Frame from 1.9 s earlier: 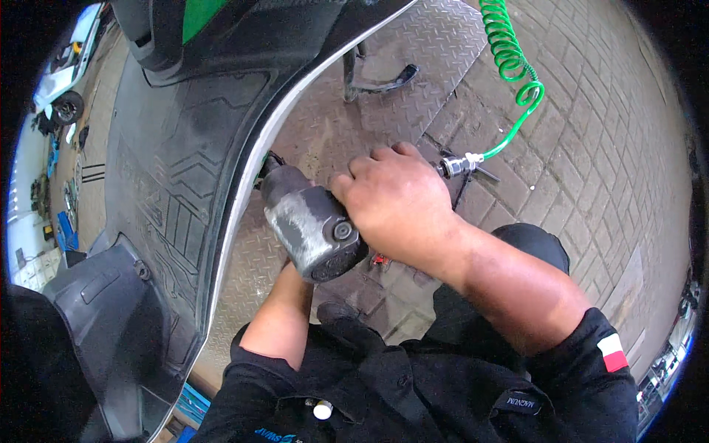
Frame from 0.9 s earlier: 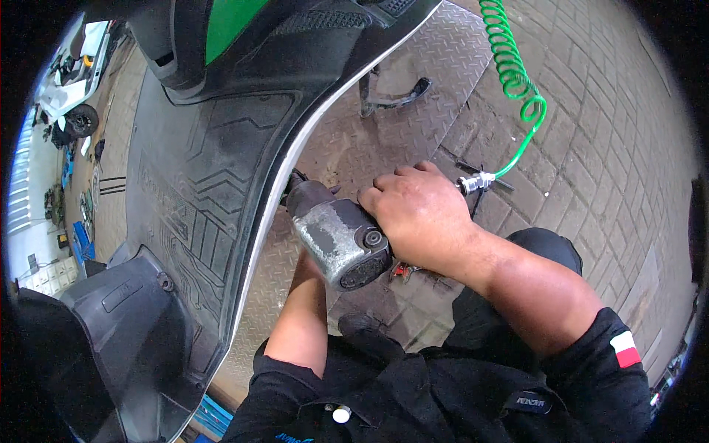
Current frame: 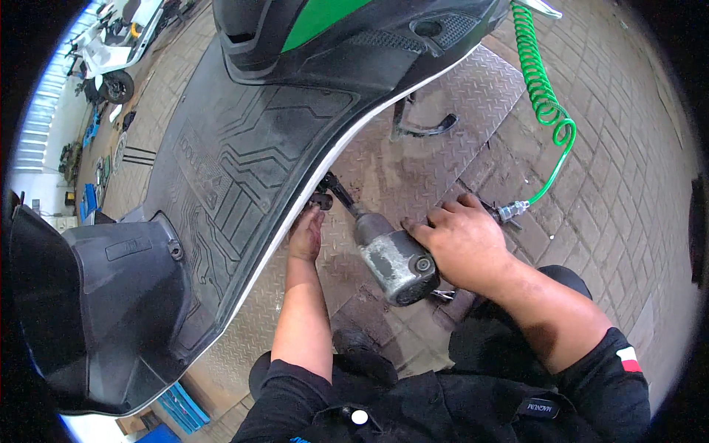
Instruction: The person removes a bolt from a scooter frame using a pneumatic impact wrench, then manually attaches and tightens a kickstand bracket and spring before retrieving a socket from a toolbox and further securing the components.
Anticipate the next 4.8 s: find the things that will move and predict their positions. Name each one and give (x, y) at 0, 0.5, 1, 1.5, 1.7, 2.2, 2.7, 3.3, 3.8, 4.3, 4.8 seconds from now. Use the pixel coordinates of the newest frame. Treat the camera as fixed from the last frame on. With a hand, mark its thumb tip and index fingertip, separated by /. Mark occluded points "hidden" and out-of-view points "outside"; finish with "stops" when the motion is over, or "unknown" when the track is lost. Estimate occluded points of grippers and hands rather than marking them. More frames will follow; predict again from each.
pneumatic impact wrench: (404, 257) (440, 271) (450, 274) (453, 269) (458, 250) (457, 220) (470, 182) (472, 184) (472, 179) stops
black kickstand bracket: (320, 200) (319, 200) (318, 201) (318, 202) (320, 201) (327, 215) (313, 207) (300, 197) (305, 202) (302, 209) (298, 210)
left hand: (312, 207)/(315, 192) (298, 188)/(311, 174) (301, 188)/(314, 168) (299, 191)/(311, 173) (310, 195)/(310, 179) (321, 204)/(318, 199) (314, 195)/(311, 190) (301, 189)/(291, 180) (306, 196)/(302, 190) (292, 202)/(300, 194) (286, 197)/(298, 198)
right hand: (433, 241)/(425, 231) (464, 259)/(459, 251) (471, 265)/(468, 260) (472, 264)/(469, 259) (481, 250)/(478, 245) (477, 223)/(476, 220) (483, 194)/(489, 190) (484, 198)/(490, 191) (493, 195)/(496, 192) (487, 180)/(487, 175) (480, 180)/(482, 181)

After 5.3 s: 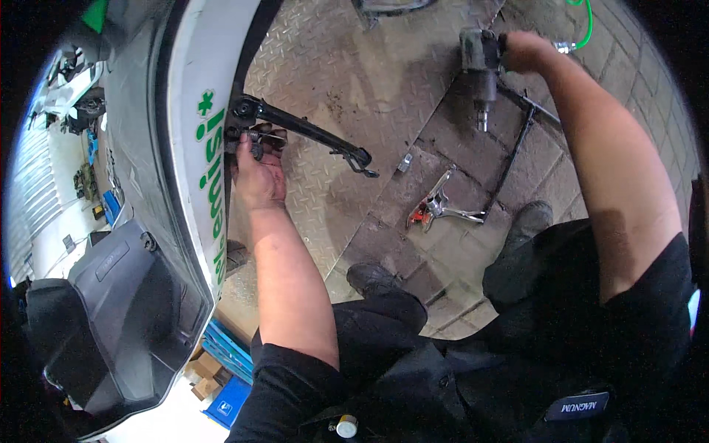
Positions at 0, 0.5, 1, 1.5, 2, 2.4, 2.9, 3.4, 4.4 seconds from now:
black kickstand bracket: (257, 140) (255, 138) (266, 156) (272, 153) (271, 152) (271, 150) (261, 140) (267, 138) (267, 137)
left hand: (239, 136)/(250, 123) (248, 129)/(245, 113) (257, 142)/(251, 134) (264, 143)/(263, 133) (266, 140)/(265, 133) (262, 140)/(263, 132) (258, 130)/(253, 116) (265, 127)/(260, 112) (271, 124)/(272, 119)
right hand: (510, 61)/(510, 54) (376, 57)/(390, 41) (241, 107)/(230, 106) (256, 118)/(239, 112) (262, 121)/(243, 110) (260, 123)/(247, 108) (268, 121)/(254, 103) (269, 126)/(251, 105) (261, 125)/(245, 104)

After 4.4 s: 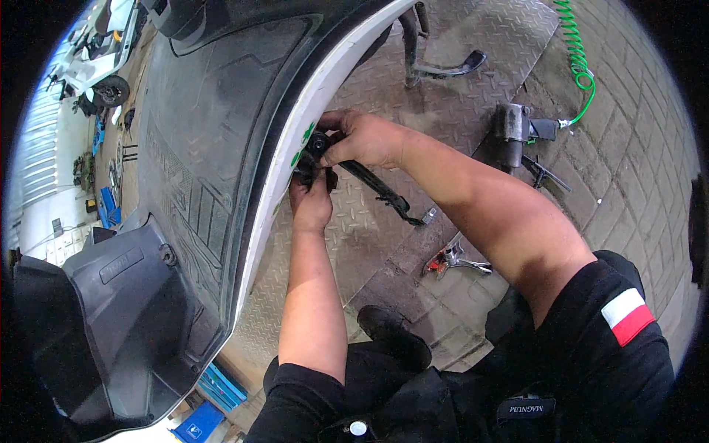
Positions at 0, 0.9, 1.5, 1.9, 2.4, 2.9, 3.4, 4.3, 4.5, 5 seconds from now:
black kickstand bracket: (314, 173) (318, 163) (319, 159) (321, 166) (318, 175) (310, 184) (311, 187) (313, 184) (315, 183) (321, 179)
left hand: (321, 161)/(321, 156) (333, 155)/(328, 146) (330, 155)/(321, 148) (333, 159)/(330, 152) (328, 162)/(321, 160) (325, 197)/(297, 185) (330, 190)/(302, 179) (331, 190)/(304, 170) (342, 187)/(312, 161) (340, 186)/(310, 155)
right hand: (323, 161)/(304, 136) (333, 144)/(308, 130) (326, 125)/(313, 125) (335, 145)/(318, 133) (334, 144)/(327, 150) (318, 156)/(308, 157) stops

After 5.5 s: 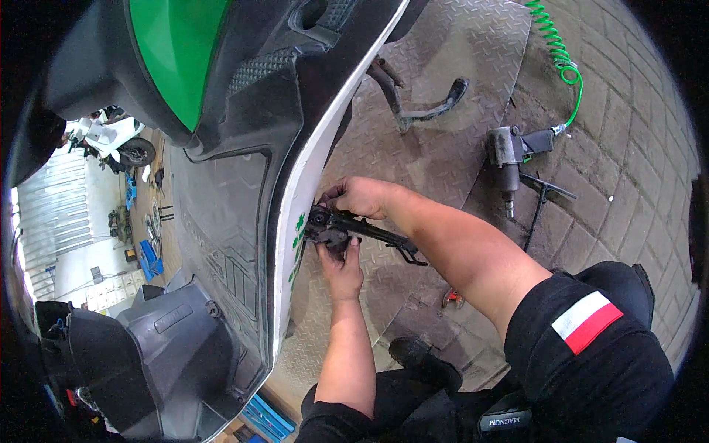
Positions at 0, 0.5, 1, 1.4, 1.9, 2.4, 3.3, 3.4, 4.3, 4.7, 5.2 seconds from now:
black kickstand bracket: (333, 238) (332, 235) (329, 234) (328, 228) (336, 228) (331, 231) (328, 235) (328, 236) (333, 233) (330, 230) (328, 222)
left hand: (356, 240)/(323, 223) (353, 242)/(322, 220) (323, 247)/(318, 214) (339, 228)/(324, 212) (342, 230)/(327, 211) (331, 234)/(320, 210) (310, 243)/(311, 213) (311, 243)/(310, 214) (322, 232)/(316, 213) (338, 223)/(326, 212) (351, 228)/(341, 224)
right hand: (327, 210)/(318, 210) (327, 207)/(318, 206) (332, 206)/(322, 204) (339, 208)/(325, 200) (345, 205)/(329, 198) (337, 205)/(327, 202) (350, 208)/(346, 204) (352, 209)/(349, 205) (359, 208)/(359, 200) (366, 209)/(360, 203) (370, 213)/(358, 205)

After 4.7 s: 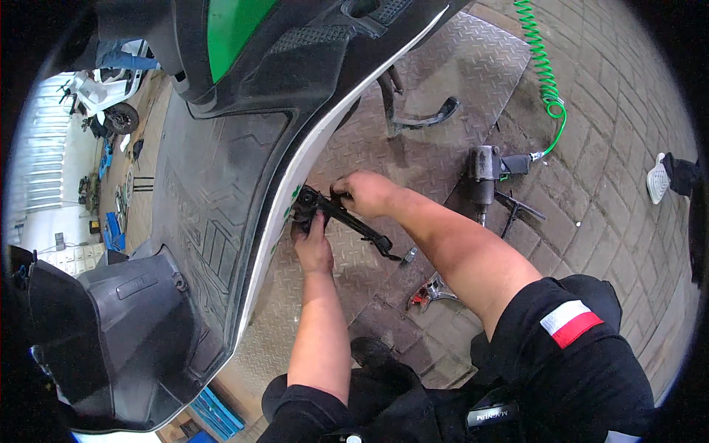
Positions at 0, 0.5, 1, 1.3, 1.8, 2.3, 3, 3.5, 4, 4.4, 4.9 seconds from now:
black kickstand bracket: (308, 218) (303, 214) (305, 216) (310, 219) (313, 213) (313, 213) (313, 213) (307, 216) (312, 219) (319, 219) (322, 218)
left hand: (317, 213)/(306, 201) (325, 222)/(316, 218) (319, 211)/(308, 207) (327, 219)/(320, 211) (353, 298)/(346, 272) (329, 257)/(305, 237) (367, 302)/(358, 277) (314, 231)/(297, 212) (307, 225)/(297, 208) (335, 226)/(312, 213) (339, 223)/(313, 221)

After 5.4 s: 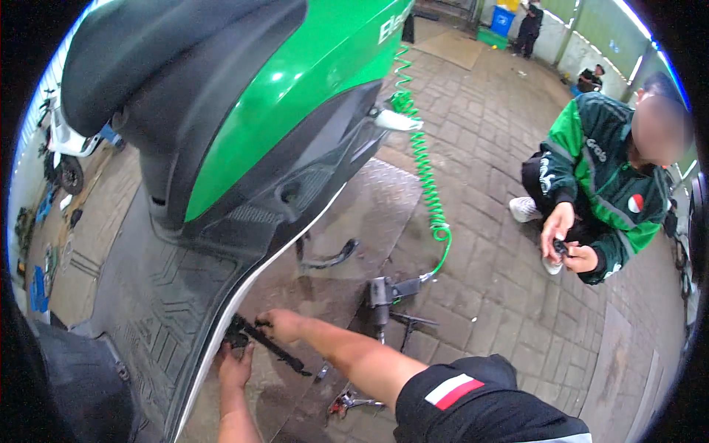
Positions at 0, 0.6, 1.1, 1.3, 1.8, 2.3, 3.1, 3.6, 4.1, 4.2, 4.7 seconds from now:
black kickstand bracket: (236, 341) (235, 339) (238, 337) (238, 337) (238, 337) (222, 340) (222, 349) (220, 353) (223, 343) (221, 339) (245, 334)
small dark bolt: (263, 323) (264, 319) hidden hidden hidden (257, 326) (251, 333) (248, 326) (254, 324) (253, 328) (266, 319)
left hand: (251, 348)/(226, 340) (254, 379)/(230, 358) (438, 383)/(442, 249) (511, 343)/(559, 182) (310, 379)/(307, 360) (243, 360)/(213, 341) (219, 352)/(218, 331) (214, 354)/(220, 335) (230, 344)/(227, 333) (235, 340)/(219, 334) (256, 337)/(239, 322)
right hand: (262, 332)/(257, 326) (277, 326)/(269, 321) (272, 333)/(269, 328) (279, 333)/(274, 327) (272, 336)/(262, 330) (259, 333)/(254, 330) (250, 338)/(247, 334) (252, 334)/(248, 329) (256, 332)/(253, 328) (258, 332)/(254, 328) (268, 330)/(261, 324)

